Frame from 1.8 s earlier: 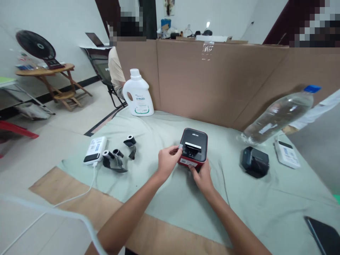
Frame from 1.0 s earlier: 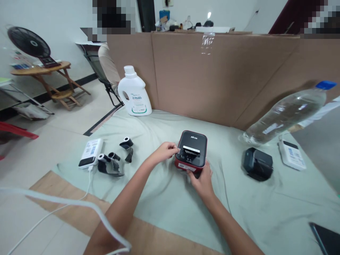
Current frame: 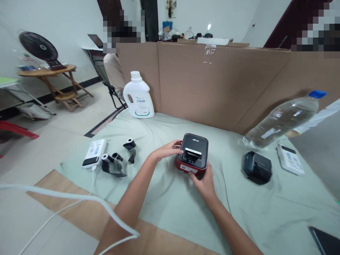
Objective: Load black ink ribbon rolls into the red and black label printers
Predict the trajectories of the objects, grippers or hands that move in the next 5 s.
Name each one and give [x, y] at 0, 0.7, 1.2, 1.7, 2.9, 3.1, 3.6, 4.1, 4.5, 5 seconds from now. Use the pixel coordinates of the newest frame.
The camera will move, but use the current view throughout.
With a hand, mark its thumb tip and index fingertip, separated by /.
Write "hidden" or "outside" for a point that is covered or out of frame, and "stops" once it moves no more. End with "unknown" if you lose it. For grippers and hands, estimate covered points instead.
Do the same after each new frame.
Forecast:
black ribbon roll with white core: hidden hidden [193, 153] [193, 153] [131, 142] [132, 138] [169, 134] [196, 145] [193, 148] [195, 152]
left hand: [184, 152]/[186, 143] [184, 153]/[185, 140] [183, 151]/[184, 141] [190, 152]/[195, 151] [135, 142]/[133, 136] [134, 139]/[133, 133] [169, 136]/[167, 128] [195, 147]/[194, 141] [193, 149]/[192, 145] [196, 150]/[195, 148]

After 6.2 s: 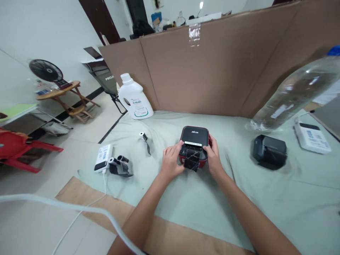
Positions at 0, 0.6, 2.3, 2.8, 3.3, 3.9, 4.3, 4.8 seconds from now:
red and black label printer: [194, 145] [195, 146] [144, 125] [138, 127] [139, 125] [137, 127] stops
small black label printer: [269, 152] [269, 152] [269, 152] [269, 152] [269, 152] [266, 153] [221, 158] [191, 169]
black ribbon roll with white core: [143, 136] [142, 134] [137, 155] stops
left hand: [184, 161]/[181, 141] [153, 138]/[148, 131] [130, 125]/[133, 121] [123, 128]/[127, 124] [122, 124]/[124, 121] [201, 192]/[204, 173] [200, 191]/[203, 183] [185, 182]/[183, 186]

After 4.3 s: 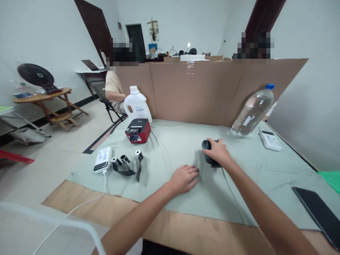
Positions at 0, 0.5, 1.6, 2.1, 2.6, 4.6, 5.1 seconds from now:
small black label printer: [212, 154] [190, 164] [190, 163] [191, 163] [191, 163] [189, 152] [190, 157]
left hand: [198, 182]/[199, 176] [186, 173]/[184, 177] [178, 162]/[184, 156] [178, 163]/[183, 154] [179, 162]/[183, 160] [184, 162]/[184, 157] [188, 162]/[185, 154]
right hand: [204, 150]/[208, 140] [182, 156]/[191, 147] [202, 166]/[197, 154] [201, 167]/[198, 155] [202, 167]/[198, 154] [144, 147]/[143, 143] [105, 163]/[112, 154]

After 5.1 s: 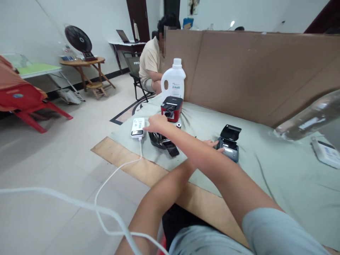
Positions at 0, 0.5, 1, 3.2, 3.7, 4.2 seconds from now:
small black label printer: [228, 146] [229, 143] [227, 148] [223, 154] [281, 155] [285, 159]
black ribbon roll with white core: [151, 132] [171, 122] [232, 139] hidden hidden hidden
left hand: [224, 150]/[219, 143] [222, 150]/[219, 142] [224, 149]/[219, 144] [230, 173]/[229, 163] [215, 143]/[213, 143] [158, 130]/[158, 127]
right hand: [145, 130]/[150, 124] [171, 122]/[171, 118] [233, 140]/[233, 137] [217, 147]/[226, 139] [277, 141]/[291, 139] [251, 155]/[262, 141]

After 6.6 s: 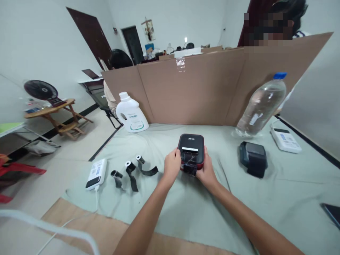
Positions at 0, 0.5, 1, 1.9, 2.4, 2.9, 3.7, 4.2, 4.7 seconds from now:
red and black label printer: [191, 152] [191, 155] [191, 154] [183, 158] stops
black ribbon roll with white core: hidden hidden [191, 152] [188, 148] [179, 134] [120, 132] [134, 147] stops
black ribbon roll with white core: [130, 167] [130, 167] [130, 167] [130, 167] [130, 167] [130, 167] [130, 167] [131, 165] [144, 159]
left hand: [179, 151]/[183, 156] [178, 154]/[183, 150] [178, 152]/[179, 148] [169, 151]/[170, 160] [160, 143]/[157, 155] [145, 139]/[147, 148] [156, 138]/[157, 147] [146, 139]/[149, 149] [133, 133]/[140, 138]
right hand: [190, 166]/[202, 144] [190, 168]/[202, 147] [203, 160]/[202, 146] [189, 151]/[189, 152] [178, 141]/[178, 138] [120, 133]/[121, 131] [136, 147]/[136, 139] [124, 168]/[131, 167] [141, 150]/[140, 144]

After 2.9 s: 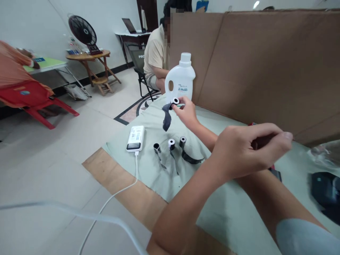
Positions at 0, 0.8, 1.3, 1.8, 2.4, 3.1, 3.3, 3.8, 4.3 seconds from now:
red and black label printer: [268, 170] [268, 170] [268, 170] [268, 170] [268, 170] [268, 170] [268, 170] [268, 170] [273, 162]
black ribbon roll with white core: [174, 104] [175, 125] stops
black ribbon roll with white core: [172, 145] [172, 145] [172, 144] [198, 146] [262, 151] [263, 150] [267, 152] [278, 150] [250, 154]
left hand: [290, 136]/[282, 151] [290, 139]/[282, 152] [305, 140]/[288, 155] [255, 116]/[251, 127] [267, 163]/[269, 134] [258, 156]/[280, 137] [257, 156]/[283, 137] [270, 170]/[266, 144] [267, 178]/[256, 151]
right hand: [174, 105]/[175, 102] [179, 126]/[179, 117] [167, 145]/[172, 146] [219, 140]/[213, 130] [281, 153]/[262, 132] [266, 155]/[262, 143] [265, 156]/[262, 144] [288, 153]/[274, 147] [263, 156]/[253, 153]

